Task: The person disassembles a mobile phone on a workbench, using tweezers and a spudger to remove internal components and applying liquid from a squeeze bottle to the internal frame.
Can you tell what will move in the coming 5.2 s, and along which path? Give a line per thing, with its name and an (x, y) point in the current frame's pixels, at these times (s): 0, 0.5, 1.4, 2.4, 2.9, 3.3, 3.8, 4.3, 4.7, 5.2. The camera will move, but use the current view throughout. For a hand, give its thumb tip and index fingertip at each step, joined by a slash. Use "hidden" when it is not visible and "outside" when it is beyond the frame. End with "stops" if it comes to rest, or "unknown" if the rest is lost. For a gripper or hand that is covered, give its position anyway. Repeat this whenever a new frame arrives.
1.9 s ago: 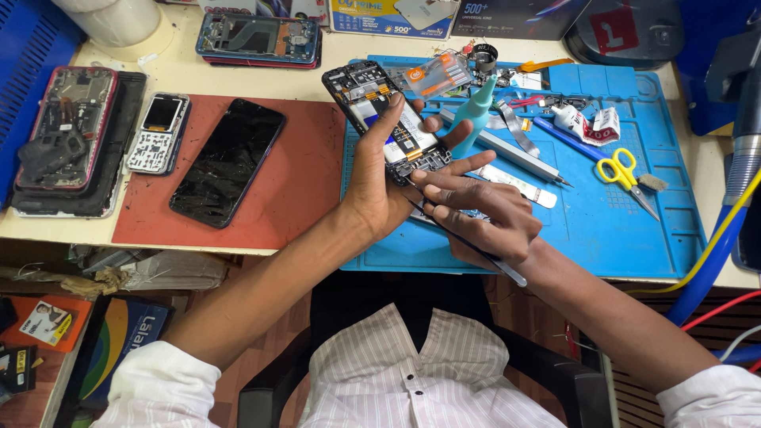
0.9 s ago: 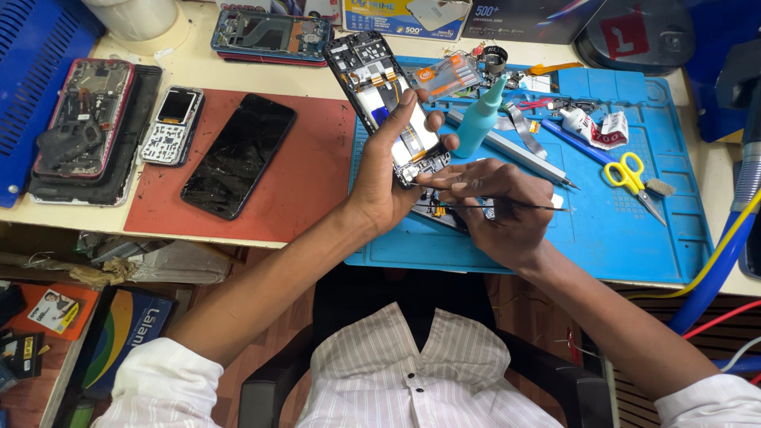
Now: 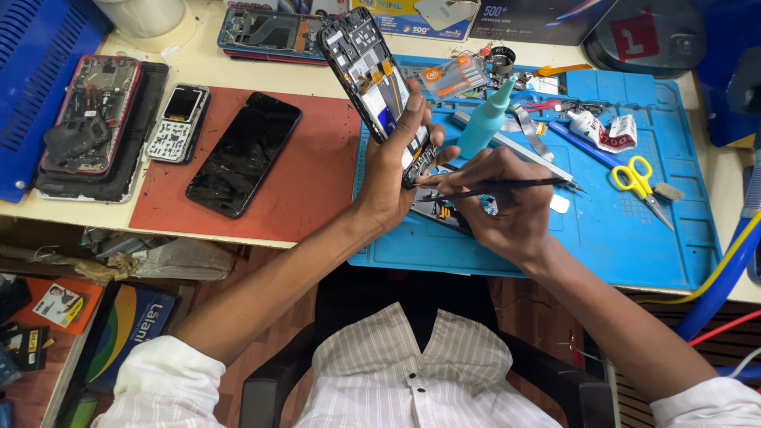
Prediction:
opened phone frame with white battery: (378, 97) (364, 100) (355, 105) (364, 103) (364, 107) (379, 111) (389, 112) (395, 122) stops
black tweezers: (499, 187) (478, 230) (447, 252) (465, 246) (462, 254) (487, 230) (485, 228) (464, 260) (464, 266) (466, 260)
left hand: (415, 101)/(426, 89) (404, 103)/(405, 83) (393, 102)/(399, 108) (400, 113)/(405, 98) (380, 107)/(404, 97) (363, 100)/(420, 95) (378, 99)/(433, 102) (381, 99)/(433, 119) stops
right hand: (449, 189)/(461, 183) (434, 197)/(440, 199) (423, 214)/(428, 212) (426, 211)/(432, 209) (427, 212)/(434, 211) (445, 202)/(455, 203) (439, 204)/(448, 203) (427, 222)/(439, 229) stops

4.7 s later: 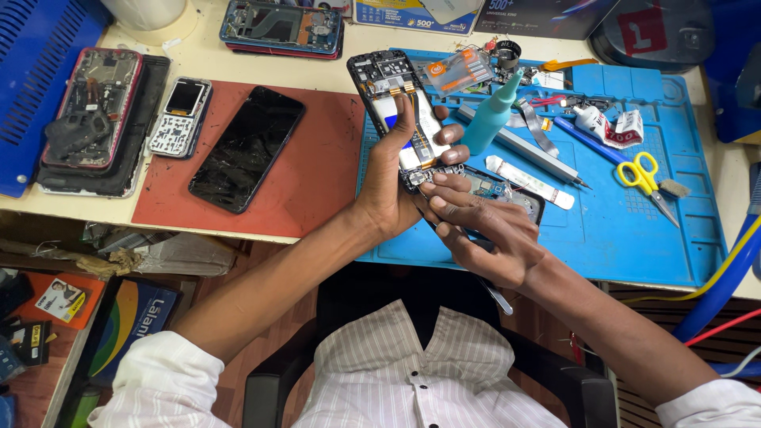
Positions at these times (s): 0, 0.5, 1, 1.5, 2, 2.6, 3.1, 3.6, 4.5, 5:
opened phone frame with white battery: (403, 119) (403, 119) (405, 122) (402, 123) (403, 123) (403, 125) (402, 125) (405, 126) (399, 123) (386, 116)
black tweezers: (468, 264) (471, 258) (471, 258) (480, 245) (488, 236) (480, 242) (481, 237) (482, 244) (532, 209) (516, 186)
left hand: (391, 96)/(442, 116) (388, 93)/(444, 114) (389, 95)/(445, 114) (388, 95)/(442, 115) (389, 94)/(443, 113) (392, 95)/(444, 116) (390, 95)/(444, 116) (395, 96)/(446, 118) (386, 95)/(442, 110) (331, 88)/(434, 98)
right hand: (437, 222)/(442, 226) (437, 218)/(442, 223) (436, 216)/(438, 215) (441, 204)/(455, 205) (443, 198)/(456, 202) (443, 210)/(452, 212) (439, 200)/(453, 208) (438, 205)/(450, 207) (478, 191)/(503, 179) (501, 201)/(488, 183)

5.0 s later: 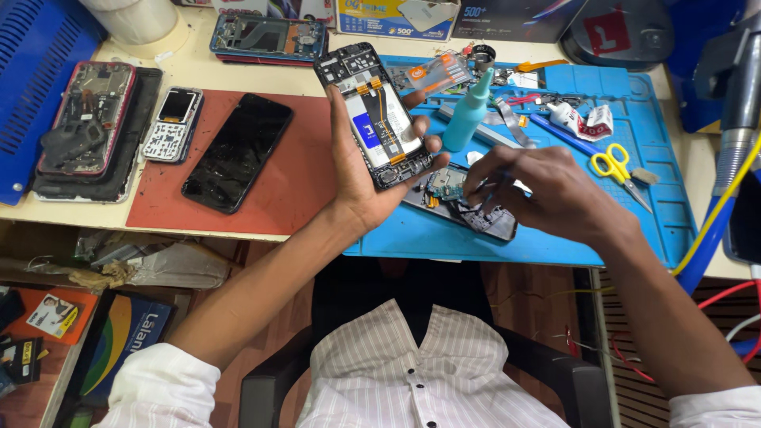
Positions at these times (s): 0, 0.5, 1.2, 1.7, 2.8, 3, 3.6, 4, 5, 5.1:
opened phone frame with white battery: (373, 117) (391, 113) (393, 101) (390, 106) (419, 101) (419, 101) (406, 102) (401, 102) stops
black tweezers: (499, 181) (482, 172) (494, 163) (474, 154) hidden hidden hidden hidden hidden hidden
left hand: (320, 91)/(418, 99) (337, 87)/(438, 90) (338, 76)/(425, 87) (338, 75)/(419, 88) (376, 68)/(449, 89) (375, 70)/(445, 87) (358, 71)/(435, 83) (352, 68)/(427, 86) (347, 66)/(426, 81) (348, 69)/(424, 81)
right hand: (486, 196)/(473, 178) (507, 193)/(494, 182) (519, 160)/(504, 157) (478, 152)/(474, 143) (423, 192)/(422, 167) (423, 186)/(415, 170) (462, 142)/(457, 139) (463, 155)/(451, 133) (457, 160)/(454, 144) (459, 160)/(454, 142)

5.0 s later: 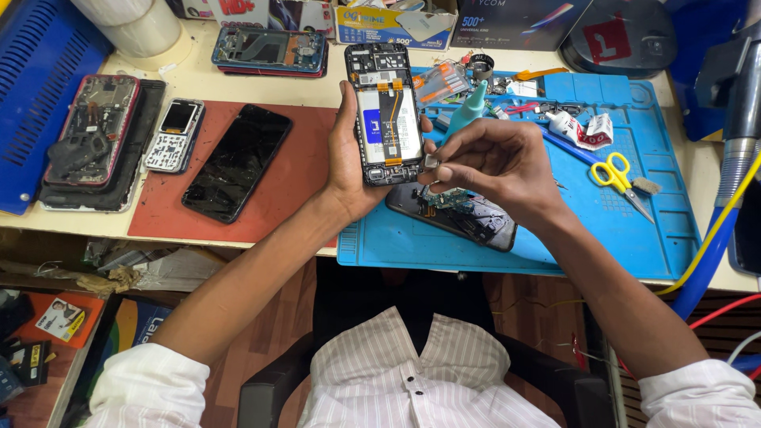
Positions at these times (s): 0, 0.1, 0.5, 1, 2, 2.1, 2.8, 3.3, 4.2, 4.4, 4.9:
opened phone frame with white battery: (385, 114) (386, 116) (386, 115) (387, 115) (368, 107) (368, 108) (376, 108) (403, 139) (417, 164) (411, 158) (411, 186)
tiny square phone component: (430, 162) (434, 164) (430, 167) (430, 170) (437, 184) (425, 194) hidden hidden hidden hidden hidden
left hand: (337, 82)/(414, 95) (338, 85)/(412, 94) (337, 83)/(412, 96) (338, 83)/(411, 94) (315, 82)/(393, 91) (314, 83)/(392, 90) (328, 85)/(409, 90) (364, 105)/(431, 99) (419, 160)/(440, 115) (412, 145)/(447, 123) (406, 118)/(453, 114)
right hand: (444, 170)/(441, 155) (446, 170)/(441, 153) (444, 160)/(434, 157) (438, 167)/(433, 169) (441, 185)/(443, 189) (431, 194)/(431, 188) (422, 200)/(428, 190) (436, 184)/(468, 196) (445, 160)/(455, 154) (462, 141)/(480, 156) (510, 118)/(516, 153)

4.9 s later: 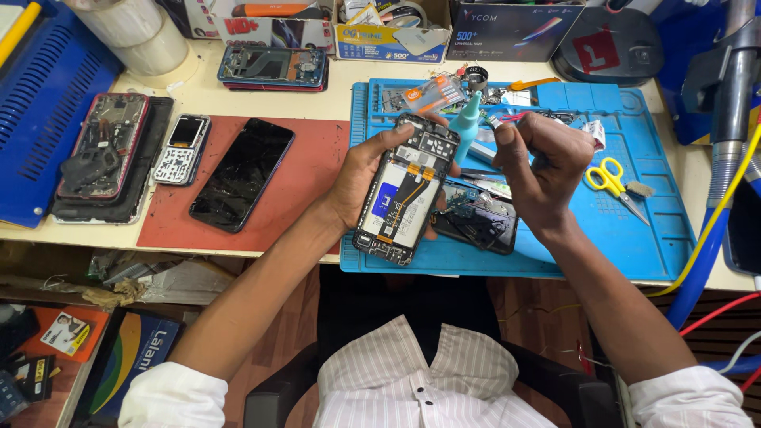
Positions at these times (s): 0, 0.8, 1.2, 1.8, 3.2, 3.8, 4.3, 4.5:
opened phone frame with white battery: (407, 190) (398, 203) stops
teal squeeze bottle: (465, 126) (465, 126) (467, 126) (468, 120) (466, 117) (497, 90) (443, 107) (437, 108)
left hand: (400, 124)/(446, 120) (412, 155)/(426, 130) (417, 160)/(436, 133) (419, 153)/(432, 128) stops
right hand: (500, 123)/(508, 156) (480, 135)/(496, 98) (471, 146)/(482, 117) (471, 148)/(468, 108) (480, 144)/(459, 111) (490, 116)/(500, 70) (441, 139)/(438, 98) (438, 137)/(436, 98)

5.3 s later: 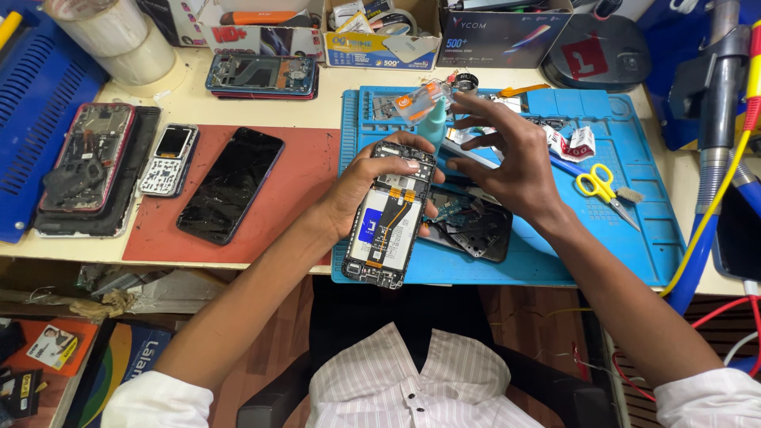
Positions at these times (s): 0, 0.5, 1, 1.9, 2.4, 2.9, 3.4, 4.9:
opened phone frame with white battery: (389, 215) (377, 208) (380, 217) (382, 221) (380, 223) (381, 225) stops
black tweezers: (464, 182) (464, 182) (494, 170) (502, 139) (495, 155) (490, 141) (487, 139) (479, 142)
left hand: (410, 164)/(429, 147) (405, 160)/(425, 145) (411, 175)/(430, 159) (415, 185)/(433, 163) (415, 187)/(430, 164) (425, 188)/(429, 171) (427, 189)/(428, 175) (431, 195)/(428, 186)
right hand: (450, 165)/(456, 91) (472, 157)/(464, 139) (483, 161)/(471, 146) (466, 158)/(471, 144) (455, 172)/(463, 154) (460, 161)/(464, 150) (463, 156)/(469, 146) (462, 163)/(462, 151)

